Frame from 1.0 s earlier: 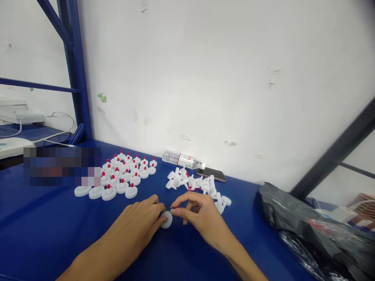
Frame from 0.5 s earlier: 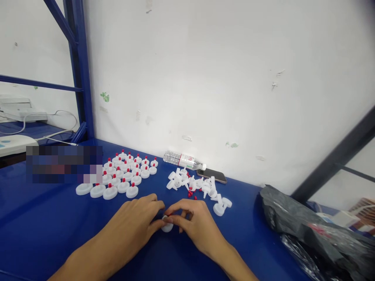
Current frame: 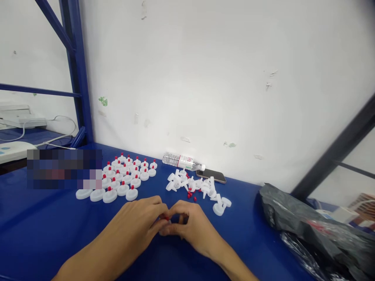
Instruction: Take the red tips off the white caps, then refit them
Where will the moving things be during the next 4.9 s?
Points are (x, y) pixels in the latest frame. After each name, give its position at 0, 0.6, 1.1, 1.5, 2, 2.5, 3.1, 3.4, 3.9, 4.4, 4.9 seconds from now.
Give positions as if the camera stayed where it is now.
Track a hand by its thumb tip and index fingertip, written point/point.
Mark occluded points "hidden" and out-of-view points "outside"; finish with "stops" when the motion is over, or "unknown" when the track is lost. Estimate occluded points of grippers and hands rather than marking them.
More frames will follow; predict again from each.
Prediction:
white spout cap: (145, 217) (118, 205) (120, 201) (121, 197) stops
small red tip: (166, 219) hidden hidden hidden hidden (120, 189) stops
white spout cap: hidden hidden hidden (195, 190) (197, 189) (183, 198) (157, 226) (146, 220) (161, 220) (160, 216) (162, 219)
small red tip: hidden hidden hidden hidden (184, 223) (184, 223) (182, 221) (180, 221) (178, 219) (179, 215) (174, 219)
left hand: (161, 218)/(167, 223) (116, 192)/(116, 203) unknown
right hand: (157, 231)/(159, 221) (189, 190)/(187, 191) (195, 194)/(191, 183) (195, 191)/(195, 184) (197, 188)/(195, 187) (182, 200)/(180, 198) (171, 226)/(169, 207) (175, 231)/(182, 228) (171, 221)/(176, 222) (172, 223)/(172, 220) (168, 226)/(167, 224)

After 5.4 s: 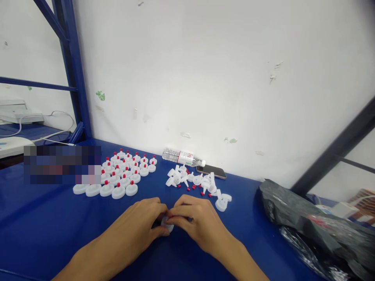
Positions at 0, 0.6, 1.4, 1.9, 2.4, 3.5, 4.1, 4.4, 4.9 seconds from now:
white spout cap: (167, 225) (166, 225) (153, 220) (128, 196) (130, 195) hidden (128, 195) stops
small red tip: (172, 215) (169, 216) hidden hidden hidden hidden (128, 188) stops
white spout cap: (221, 205) (221, 205) (221, 205) (220, 204) (220, 203) (164, 213) (160, 219) (162, 218) (163, 221)
left hand: (163, 227)/(161, 228) (161, 226)/(160, 223) (154, 209)/(156, 216) (128, 186)/(129, 195) (138, 180)/(134, 185) (159, 206)/(162, 216) (158, 212)/(165, 219) (159, 212)/(168, 216) (159, 215)/(175, 188)
right hand: (168, 219)/(161, 221) (165, 221)/(159, 217) (168, 222)/(176, 210) (207, 183)/(203, 180) (217, 190)/(219, 192) (202, 183)/(201, 189) (214, 194)/(212, 197) (214, 195)/(210, 198) (184, 195)/(177, 193)

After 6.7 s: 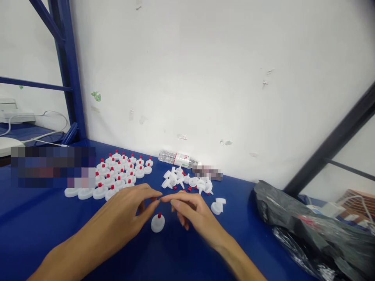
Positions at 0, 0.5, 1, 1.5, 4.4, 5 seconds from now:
left hand: (156, 199)/(162, 203) (157, 198)/(162, 207) (153, 191)/(155, 197) (148, 183)/(145, 192) unknown
right hand: (170, 201)/(159, 199) (172, 203)/(161, 197) (169, 204)/(155, 189) (184, 185)/(168, 184) (205, 186)/(203, 189) (203, 186)/(200, 185)

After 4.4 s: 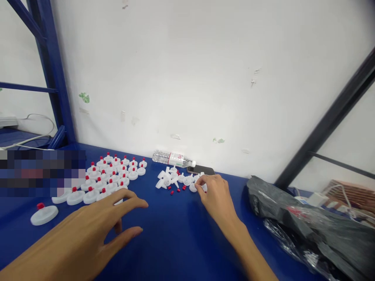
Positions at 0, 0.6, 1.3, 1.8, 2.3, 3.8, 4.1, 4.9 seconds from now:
white spout cap: (194, 187) (193, 187) (177, 209) (166, 239) (162, 232) (154, 228) (150, 231) (72, 213)
right hand: (199, 185)/(197, 188) (197, 185)/(194, 184) (179, 200)/(179, 206) (182, 192)/(177, 195) (180, 196)/(177, 190) (152, 227)/(154, 215) (167, 213)/(167, 197) (174, 201)/(166, 187)

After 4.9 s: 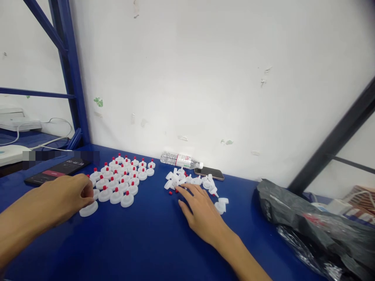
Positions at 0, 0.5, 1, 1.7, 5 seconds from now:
white spout cap: hidden hidden (166, 185) (154, 224) (103, 207)
left hand: (90, 193)/(84, 203) (106, 181)/(103, 178) (148, 201)/(155, 183) (151, 229)/(153, 228) (109, 188)/(105, 187)
right hand: (182, 201)/(174, 188) (170, 186)/(165, 187) (168, 183)/(172, 187) (179, 192)/(177, 191) (179, 185)/(178, 185)

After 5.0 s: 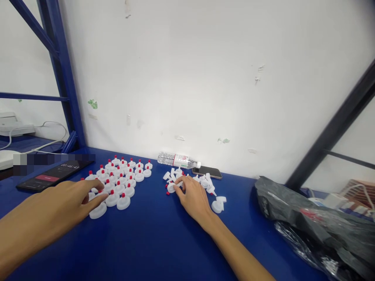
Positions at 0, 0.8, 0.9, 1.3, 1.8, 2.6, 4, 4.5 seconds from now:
white spout cap: (172, 187) (145, 197) (147, 204) (151, 218) (152, 221) stops
left hand: (104, 190)/(100, 190) (152, 199)/(155, 182) (150, 207)/(157, 185) (148, 226)/(163, 211) (147, 224)/(160, 206) (145, 209)/(153, 202) (153, 198)/(159, 201) (155, 197)/(160, 200)
right hand: (176, 185)/(176, 185) (171, 188)/(168, 188) (178, 184)/(179, 191) (183, 195)/(190, 197) (181, 192)/(187, 200) (155, 210)/(161, 216) (159, 198)/(156, 209) (165, 195)/(161, 204)

